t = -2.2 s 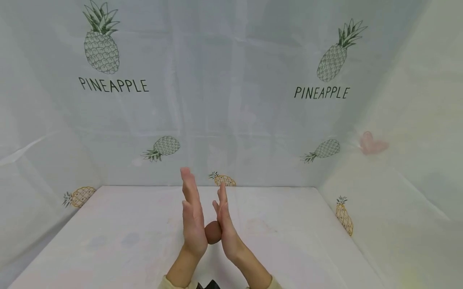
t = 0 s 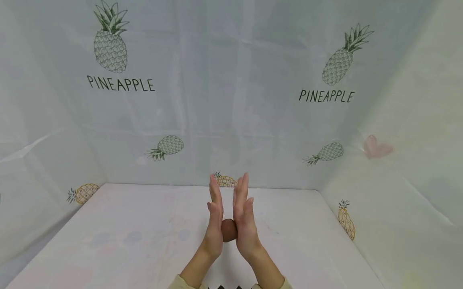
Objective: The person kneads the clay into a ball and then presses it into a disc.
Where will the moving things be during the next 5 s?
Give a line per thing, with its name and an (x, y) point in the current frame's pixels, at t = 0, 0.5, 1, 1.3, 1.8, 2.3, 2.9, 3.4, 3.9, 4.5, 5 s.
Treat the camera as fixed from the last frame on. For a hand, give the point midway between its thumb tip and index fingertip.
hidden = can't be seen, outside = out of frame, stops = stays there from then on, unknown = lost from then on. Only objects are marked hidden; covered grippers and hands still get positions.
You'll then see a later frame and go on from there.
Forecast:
brown clay ball: (229, 230) (243, 232) (224, 231) (219, 231) (235, 231) (226, 231) (222, 230) (233, 232) (217, 233) (233, 233) (225, 233)
left hand: (210, 190) (229, 199) (206, 189) (199, 186) (222, 196) (209, 191) (204, 189) (218, 193) (195, 185) (218, 194) (206, 189)
right hand: (251, 187) (265, 180) (239, 189) (236, 191) (255, 183) (240, 188) (242, 188) (252, 184) (234, 192) (251, 185) (239, 189)

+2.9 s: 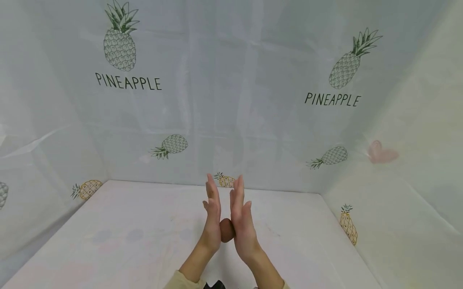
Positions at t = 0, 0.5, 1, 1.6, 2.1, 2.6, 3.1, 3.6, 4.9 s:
brown clay ball: (226, 230) (237, 232) (222, 233) (238, 233) (230, 233) (223, 231) (237, 233) (224, 232) (229, 232)
left hand: (209, 189) (222, 194) (201, 184) (222, 194) (211, 188) (201, 184) (222, 193) (204, 185) (212, 189)
right hand: (247, 189) (257, 185) (239, 192) (256, 186) (244, 190) (240, 192) (256, 186) (239, 192) (242, 191)

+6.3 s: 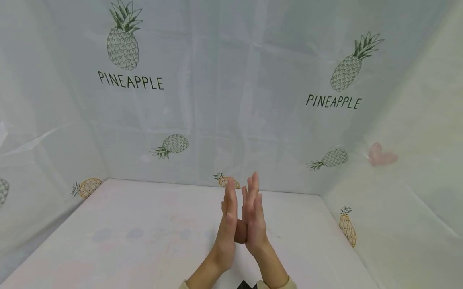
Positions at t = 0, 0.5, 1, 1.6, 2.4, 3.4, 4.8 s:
brown clay ball: (241, 231) (223, 230) (236, 230) (235, 231) (224, 229) (235, 231) (224, 230)
left hand: (228, 197) (205, 185) (222, 193) (222, 193) (204, 184) (221, 191) (204, 185)
right hand: (258, 185) (241, 191) (255, 186) (250, 188) (240, 192) (252, 187) (238, 193)

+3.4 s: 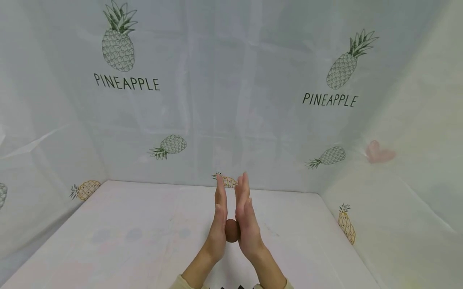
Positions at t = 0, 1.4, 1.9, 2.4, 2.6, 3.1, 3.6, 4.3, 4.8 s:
brown clay ball: (232, 230) (221, 230) (236, 231) (229, 231) (223, 231) (234, 230) (239, 232) (228, 229) (237, 232)
left hand: (218, 191) (201, 185) (221, 193) (214, 190) (206, 186) (218, 193) (225, 197) (210, 189) (222, 195)
right hand: (249, 187) (235, 193) (257, 185) (244, 189) (240, 190) (255, 186) (256, 185) (247, 188) (257, 184)

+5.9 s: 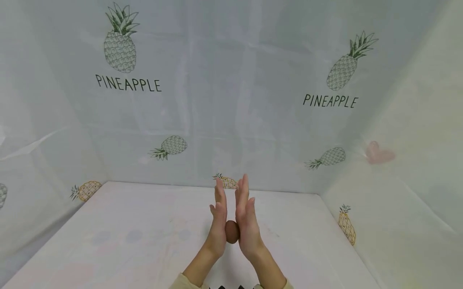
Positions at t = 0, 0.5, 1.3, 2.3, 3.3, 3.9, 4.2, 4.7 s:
brown clay ball: (232, 232) (235, 232) (221, 233) (231, 233) (231, 232) (220, 232) (220, 232) (233, 233)
left hand: (217, 192) (220, 193) (204, 186) (216, 192) (215, 192) (200, 185) (200, 185) (218, 192)
right hand: (251, 188) (251, 186) (238, 193) (246, 188) (248, 188) (236, 193) (236, 194) unknown

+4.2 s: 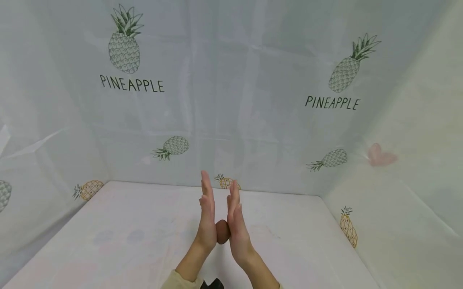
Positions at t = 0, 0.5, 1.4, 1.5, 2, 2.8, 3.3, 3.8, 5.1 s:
brown clay ball: (222, 232) (235, 233) (229, 233) (234, 234) (245, 234) (225, 232) (236, 233) (244, 234) (227, 232)
left hand: (202, 185) (220, 192) (214, 189) (220, 192) (234, 200) (207, 186) (222, 194) (233, 200) (208, 188)

